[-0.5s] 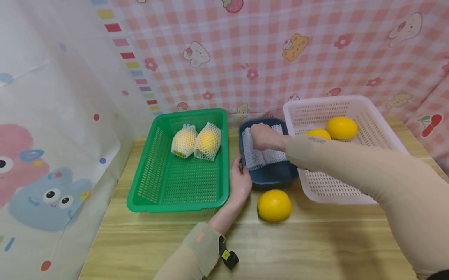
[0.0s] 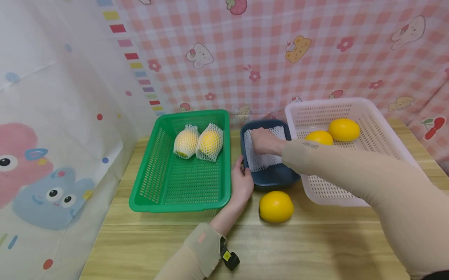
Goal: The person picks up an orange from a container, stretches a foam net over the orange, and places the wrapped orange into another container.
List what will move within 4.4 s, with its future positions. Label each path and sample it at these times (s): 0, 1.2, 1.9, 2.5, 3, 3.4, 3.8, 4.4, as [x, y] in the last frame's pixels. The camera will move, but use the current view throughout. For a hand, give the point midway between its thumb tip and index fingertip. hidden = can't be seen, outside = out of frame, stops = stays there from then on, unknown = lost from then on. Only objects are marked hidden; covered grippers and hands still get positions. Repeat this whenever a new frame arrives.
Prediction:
white foam net sleeve: [255, 152] [269, 143] [266, 196] [276, 211] [280, 212] [279, 214] [271, 218] [270, 216]
left hand: [242, 160] [251, 160] [269, 175] [270, 180] [267, 178] [267, 183] [266, 186] [263, 192]
right hand: [255, 147] [275, 140] [280, 182] [274, 181] [274, 182] [271, 185] [269, 190] [275, 187]

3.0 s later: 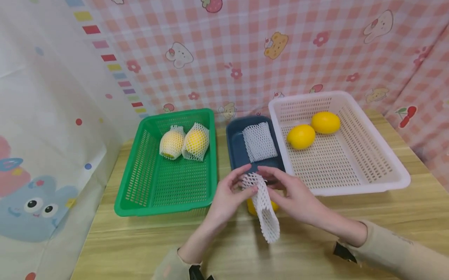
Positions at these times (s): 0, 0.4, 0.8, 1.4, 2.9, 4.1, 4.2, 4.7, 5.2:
white foam net sleeve: [264, 207] [263, 209] [255, 213] [255, 211] [264, 202] [257, 203] [256, 203] [260, 205] [257, 200]
left hand: [252, 175] [252, 179] [251, 182] [248, 188] [248, 189] [242, 190] [242, 190] [248, 190] [247, 190]
right hand: [258, 177] [255, 181] [253, 186] [259, 183] [273, 184] [264, 191] [264, 192] [264, 201] [262, 203]

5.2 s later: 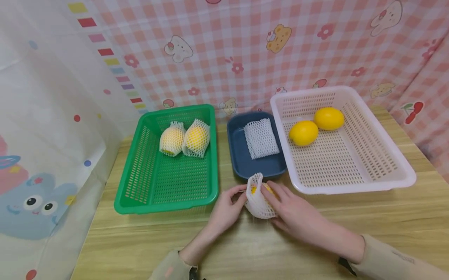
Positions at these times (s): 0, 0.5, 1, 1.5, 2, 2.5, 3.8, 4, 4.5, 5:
yellow-orange fruit: [263, 201] [261, 199] [262, 204] [274, 197] [276, 191] [274, 188] [278, 175] [272, 173] stops
white foam net sleeve: [258, 198] [255, 194] [257, 189] [274, 167] [278, 161] [277, 157] [270, 160] [266, 157] stops
left hand: [248, 188] [246, 188] [245, 186] [257, 180] [253, 171] [252, 170] [261, 159] [262, 157] [264, 160] [259, 157]
right hand: [263, 201] [262, 196] [260, 201] [269, 197] [271, 191] [269, 184] [274, 173] [269, 172] stops

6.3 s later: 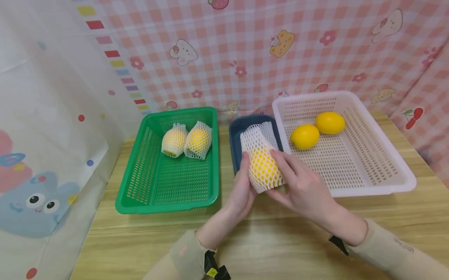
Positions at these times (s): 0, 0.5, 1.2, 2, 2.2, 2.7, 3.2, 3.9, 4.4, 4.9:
yellow-orange fruit: [265, 166] [264, 168] [280, 157] [268, 158] [263, 159] [258, 157] [236, 154] [193, 146] [169, 144] [162, 147]
white foam net sleeve: [262, 159] [262, 161] [275, 151] [266, 157] [260, 158] [258, 157] [235, 154] [192, 145] [169, 143] [163, 148]
left hand: [251, 147] [249, 147] [259, 160] [258, 155] [253, 156] [251, 153] [232, 152] [193, 144] [169, 142] [162, 146]
right hand: [265, 169] [265, 170] [275, 158] [268, 158] [263, 162] [261, 164] [249, 163] [221, 163] [212, 168] [212, 169]

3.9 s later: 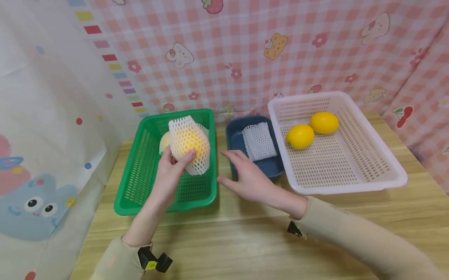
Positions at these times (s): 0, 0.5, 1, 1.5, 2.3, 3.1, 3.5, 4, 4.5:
yellow-orange fruit: [190, 145] [167, 145] [159, 149] [165, 162] [164, 165] [163, 167] [160, 170] stops
white foam net sleeve: [189, 144] [166, 143] [161, 148] [167, 163] [166, 167] [165, 169] [160, 171] stops
left hand: [190, 145] [166, 143] [160, 148] [164, 164] [165, 168] [164, 163] [167, 141] [188, 133] [236, 134]
right hand: [218, 163] [210, 168] [209, 169] [209, 169] [209, 169] [210, 170] [215, 171] [250, 160] [287, 132]

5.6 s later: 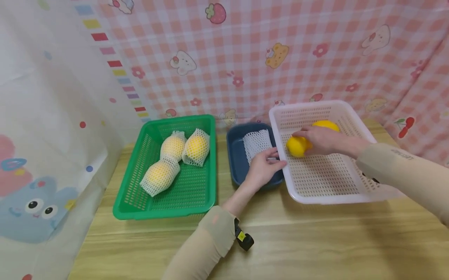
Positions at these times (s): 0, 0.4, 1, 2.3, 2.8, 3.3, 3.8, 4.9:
yellow-orange fruit: [299, 145] [298, 145] [302, 143] [273, 222] [269, 225] stops
left hand: [280, 154] [280, 154] [280, 153] [279, 154] [279, 155] [279, 154] [279, 155] [249, 150]
right hand: [293, 146] [291, 147] [295, 145] [269, 219] [264, 222] [259, 220] [259, 222] [258, 194]

